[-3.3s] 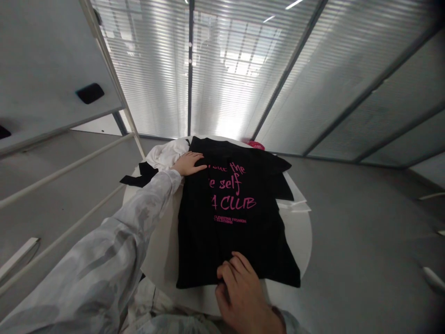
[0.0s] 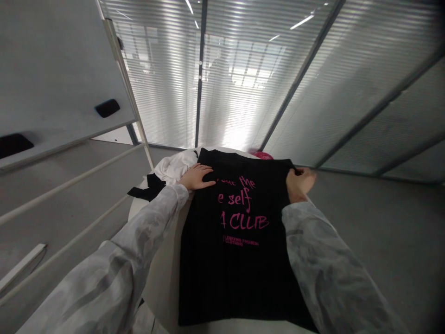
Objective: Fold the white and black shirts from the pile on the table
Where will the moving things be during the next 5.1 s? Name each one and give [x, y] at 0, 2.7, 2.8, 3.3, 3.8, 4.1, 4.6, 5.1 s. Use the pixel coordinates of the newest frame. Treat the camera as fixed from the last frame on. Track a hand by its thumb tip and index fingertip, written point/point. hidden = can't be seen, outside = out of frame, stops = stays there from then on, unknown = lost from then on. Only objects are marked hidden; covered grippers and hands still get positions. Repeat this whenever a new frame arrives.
black T-shirt with pink lettering: [235, 216] [234, 216] [235, 218] [228, 216] [226, 216] [225, 216] [225, 218] [227, 220]
left hand: [215, 184]/[215, 172] [213, 158]/[210, 156] [214, 161]/[210, 155] [241, 197]/[235, 197] [236, 186]/[230, 179] [231, 183]/[232, 171] [248, 202]/[250, 193] [251, 214]/[255, 205]
right hand: [293, 171]/[295, 169] [250, 226]/[251, 222] [250, 232]/[246, 222] [257, 255]/[253, 247] [242, 285]/[237, 265] [246, 297]/[247, 299] [264, 264]/[271, 273] [272, 280]/[289, 306]

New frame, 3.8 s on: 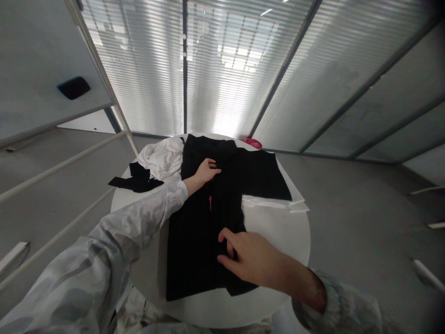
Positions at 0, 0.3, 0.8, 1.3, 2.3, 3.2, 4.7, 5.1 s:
left hand: [221, 171]/[215, 164] [216, 168]/[217, 156] [232, 186]/[234, 176] [234, 197]/[239, 188] [191, 166]/[190, 169] [186, 164]/[184, 161] [211, 168]/[212, 158] [207, 178]/[207, 164]
right hand: [222, 260]/[219, 244] [226, 271]/[227, 272] [244, 241]/[251, 248] [251, 253]/[265, 273] [201, 289]/[198, 280] [165, 298]/[169, 292] [218, 178]/[220, 167] [223, 177]/[227, 166]

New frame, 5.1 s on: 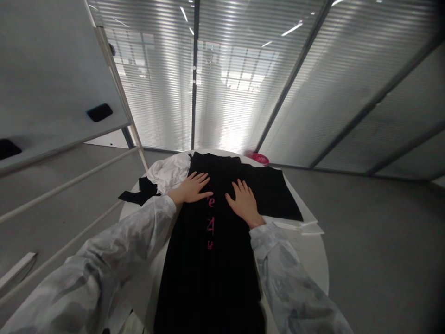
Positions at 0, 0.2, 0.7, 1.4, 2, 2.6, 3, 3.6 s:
black T-shirt with pink lettering: [213, 221] [213, 220] [213, 221] [213, 221] [212, 223] [212, 224] [212, 229] [216, 201]
left hand: [212, 195]/[212, 180] [210, 198]/[211, 183] [208, 196]/[210, 187] [208, 203]/[210, 184] [179, 288]/[201, 249] [165, 302]/[184, 280] [174, 280]/[163, 282] [195, 177]/[197, 185]
right hand: [228, 194]/[232, 183] [233, 188]/[240, 183] [248, 185]/[248, 187] [225, 197]/[227, 185] [238, 274]/[223, 252] outside/[236, 287] [253, 283]/[244, 273] [242, 198]/[243, 201]

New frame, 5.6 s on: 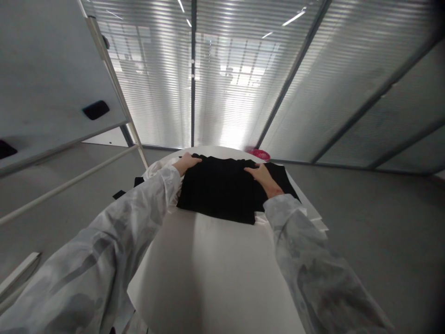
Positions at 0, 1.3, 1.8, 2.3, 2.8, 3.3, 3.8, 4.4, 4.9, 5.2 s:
black T-shirt with pink lettering: [220, 188] [220, 183] [219, 182] [218, 181] [218, 183] [221, 192] [223, 202] [221, 216] stops
left hand: [203, 161]/[196, 156] [192, 169]/[184, 164] [184, 195]/[180, 197] [176, 196]/[172, 198] [181, 200]/[175, 195] [181, 209]/[175, 204] [181, 221]/[176, 223] [188, 200]/[174, 208] [200, 174]/[198, 171] [201, 165]/[196, 165]
right hand: [245, 167]/[252, 162] [242, 191]/[255, 181] [248, 206]/[251, 206] [253, 207]/[256, 210] [253, 209]/[259, 206] [257, 224]/[262, 223] [264, 228]/[270, 234] [256, 210]/[264, 214] [252, 181]/[251, 182] [261, 179]/[261, 180]

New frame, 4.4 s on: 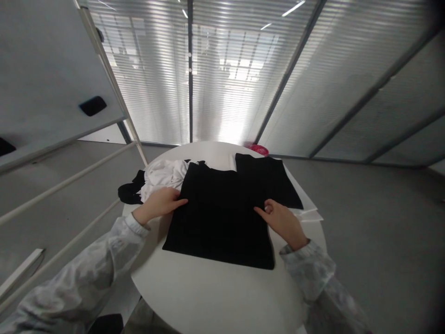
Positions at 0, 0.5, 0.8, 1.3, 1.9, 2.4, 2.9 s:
left hand: [189, 198]/[175, 206] [201, 172]/[198, 168] [201, 163]/[196, 163] [205, 168]/[201, 167] [199, 163]/[197, 160] [198, 179]/[187, 181] [192, 192]/[183, 194]
right hand: [256, 207]/[264, 210] [252, 178]/[252, 179] [261, 176]/[261, 177] [248, 174]/[251, 181] [249, 173]/[257, 173] [254, 192]/[259, 195] [254, 203]/[263, 202]

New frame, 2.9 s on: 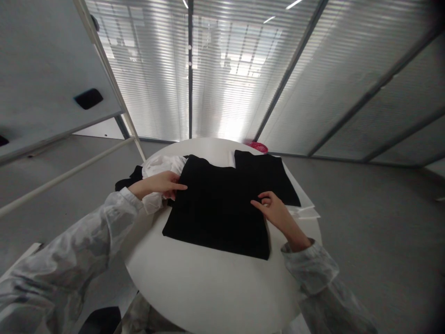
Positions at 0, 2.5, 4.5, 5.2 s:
black T-shirt with pink lettering: [218, 207] [269, 178] [259, 175] [263, 170]
left hand: [189, 188]/[181, 190] [251, 188]/[242, 189] [234, 194]/[228, 199] [230, 193]/[227, 199]

